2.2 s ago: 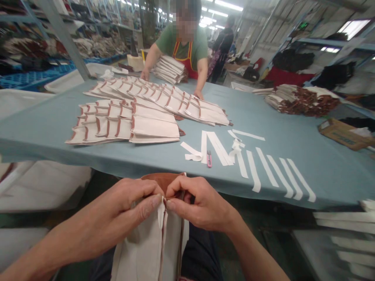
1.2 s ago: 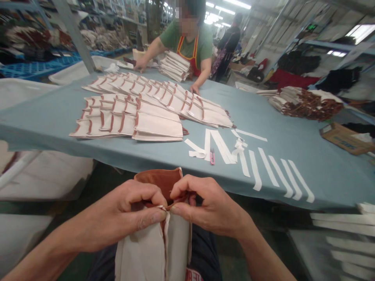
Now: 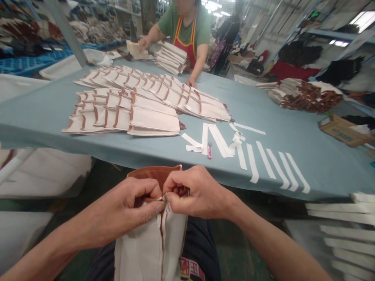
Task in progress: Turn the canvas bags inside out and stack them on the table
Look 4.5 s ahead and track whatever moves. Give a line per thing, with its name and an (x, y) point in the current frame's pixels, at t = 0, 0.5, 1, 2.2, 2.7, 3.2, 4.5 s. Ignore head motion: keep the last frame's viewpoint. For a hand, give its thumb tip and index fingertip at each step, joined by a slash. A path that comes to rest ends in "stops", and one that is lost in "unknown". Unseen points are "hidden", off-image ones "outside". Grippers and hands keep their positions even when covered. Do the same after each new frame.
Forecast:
cream canvas bag with brown lining: (151, 228) (151, 226) (151, 224) (142, 234) (139, 239) (142, 235) (150, 242)
left hand: (162, 203)/(145, 213) (161, 200)/(144, 211) (163, 209)/(147, 220) (139, 200)/(140, 212) (124, 204)/(144, 211) (141, 210)/(137, 215) (164, 211)/(135, 226)
right hand: (172, 196)/(170, 202) (168, 193)/(170, 200) (168, 200)/(168, 204) (157, 208)/(164, 207) (151, 213)/(155, 210) (159, 211)/(158, 212) (163, 216)/(168, 224)

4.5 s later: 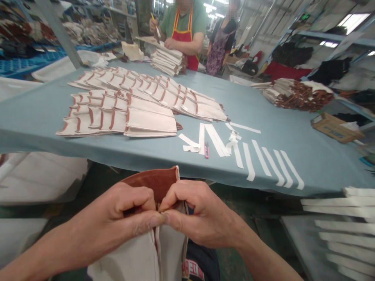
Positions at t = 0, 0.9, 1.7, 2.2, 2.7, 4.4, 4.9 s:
cream canvas bag with brown lining: (146, 242) (151, 231) (151, 233) (158, 236) (160, 234) (156, 223) (156, 223)
right hand: (159, 216)/(165, 223) (159, 221)/(181, 215) (163, 208)/(170, 209) (159, 212)/(170, 212) (166, 208)/(171, 207) (158, 201)/(165, 203) (169, 200)/(165, 209)

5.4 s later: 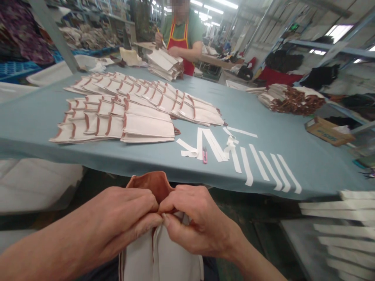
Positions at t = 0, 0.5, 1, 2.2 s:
cream canvas bag with brown lining: (161, 244) (162, 234) (159, 223) (164, 228)
left hand: (156, 214)/(144, 234) (142, 223)/(116, 245) (131, 210)/(131, 208) (165, 209)/(151, 221)
right hand: (166, 214)/(163, 228) (172, 213)/(179, 206) (174, 229)/(195, 220) (165, 215)/(171, 207)

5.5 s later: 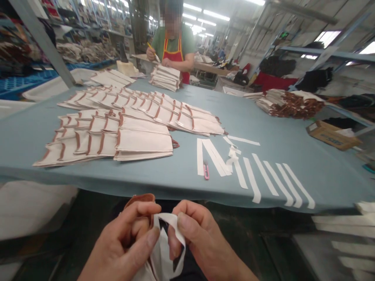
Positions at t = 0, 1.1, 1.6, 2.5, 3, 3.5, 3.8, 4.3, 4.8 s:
cream canvas bag with brown lining: hidden outside (119, 272) (144, 280) (141, 275) (136, 263) (129, 249) (119, 246) outside
white fabric strip: (173, 226) (150, 240) (147, 262) (168, 265) (164, 254) (164, 248) (164, 251) (158, 242) outside
right hand: (177, 217)/(173, 235) (145, 238)/(150, 252) (146, 255)/(149, 276) (166, 258)/(171, 280) (164, 250)/(166, 269) (158, 244)/(165, 256) (154, 245)/(161, 257) (162, 228)/(158, 234) (148, 224)/(145, 221)

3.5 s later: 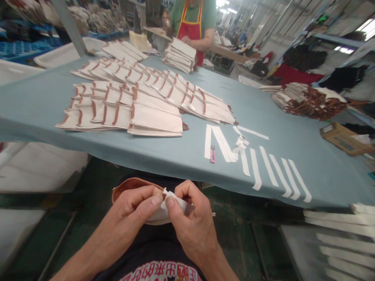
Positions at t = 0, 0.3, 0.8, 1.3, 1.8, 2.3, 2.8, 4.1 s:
cream canvas bag with brown lining: (154, 209) (147, 200) (137, 197) (144, 223) (129, 220) (130, 215) (137, 218) (162, 222)
white fabric strip: (177, 203) (176, 205) (170, 199) (168, 233) (145, 268) (142, 254) (144, 257) (164, 276)
left hand: (165, 196)/(164, 218) (161, 201)/(163, 216) (165, 201)/(167, 216) (149, 197)/(151, 212) (136, 223)/(134, 244) (135, 216)/(142, 230) (134, 222)/(150, 224) (186, 231)/(140, 237)
right hand: (172, 199)/(177, 208) (168, 200)/(174, 210) (174, 190)/(170, 195) (164, 182)/(161, 181) (136, 229)/(162, 224) (145, 224)/(158, 225) (149, 225)/(156, 224) (174, 234)/(181, 244)

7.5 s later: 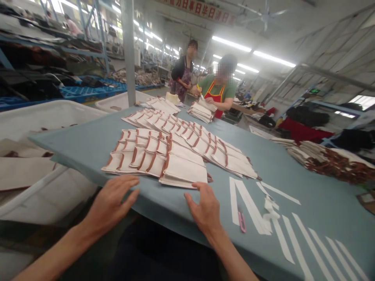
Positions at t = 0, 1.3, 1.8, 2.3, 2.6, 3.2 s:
cream canvas bag with brown lining: (185, 171) (249, 240) outside outside outside outside
left hand: (136, 189)/(138, 183) (180, 162)/(182, 172) (208, 272)/(214, 259) outside outside outside
right hand: (188, 194)/(190, 188) (308, 231)/(289, 250) unknown

